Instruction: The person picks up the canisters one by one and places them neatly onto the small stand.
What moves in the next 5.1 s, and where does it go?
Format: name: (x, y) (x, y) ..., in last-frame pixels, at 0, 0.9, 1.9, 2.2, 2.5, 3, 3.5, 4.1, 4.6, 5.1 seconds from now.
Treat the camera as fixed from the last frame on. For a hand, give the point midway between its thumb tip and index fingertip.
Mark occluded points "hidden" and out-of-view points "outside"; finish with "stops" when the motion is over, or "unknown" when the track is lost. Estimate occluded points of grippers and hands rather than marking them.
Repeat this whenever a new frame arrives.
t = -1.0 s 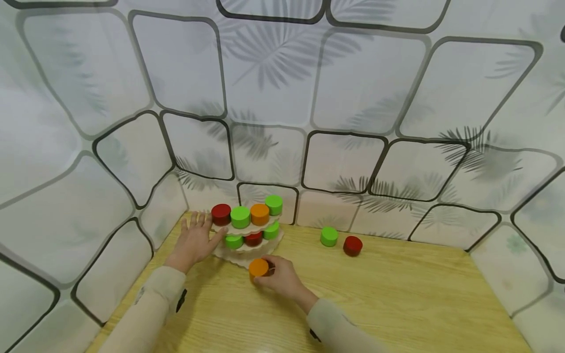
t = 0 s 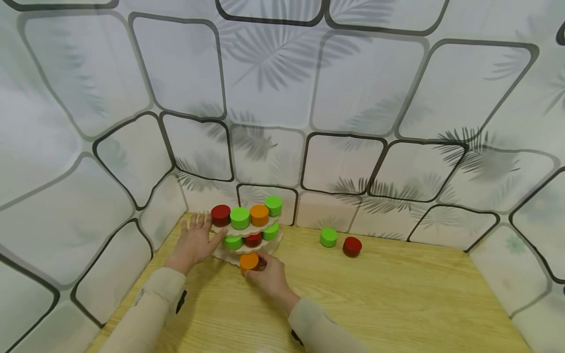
right hand: (249, 264) (244, 262) (241, 260) (240, 261) (240, 261) (252, 258) (281, 246) (305, 242) (319, 243) (329, 242)

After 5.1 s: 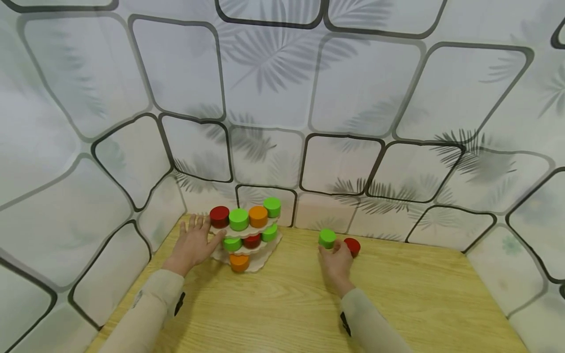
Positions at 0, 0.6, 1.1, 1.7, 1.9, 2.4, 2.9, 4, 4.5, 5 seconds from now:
green round canister: (327, 238) (328, 238) (328, 237) (327, 236) (327, 236) (318, 236) (298, 241) (268, 255) (261, 256) (258, 258)
right hand: (327, 243) (329, 240) (327, 238) (326, 237) (326, 237) (316, 237) (299, 242) (268, 255) (260, 256) (257, 256)

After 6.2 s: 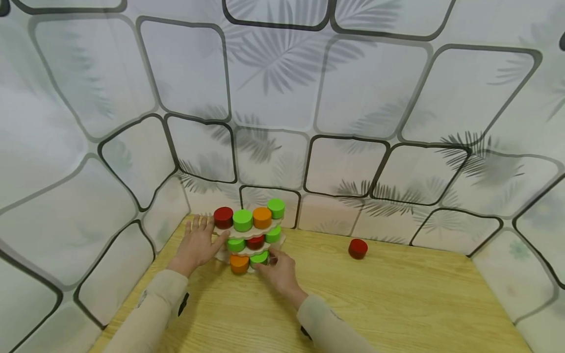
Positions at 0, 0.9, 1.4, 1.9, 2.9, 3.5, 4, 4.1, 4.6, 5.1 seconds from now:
red round canister: (358, 248) (358, 248) (358, 248) (358, 248) (356, 246) (319, 244) (290, 247) (287, 247) (279, 248) hidden
right hand: (260, 256) (317, 249) (349, 250) (364, 248) (355, 246) (319, 243) (290, 247) (286, 248) (278, 248) unknown

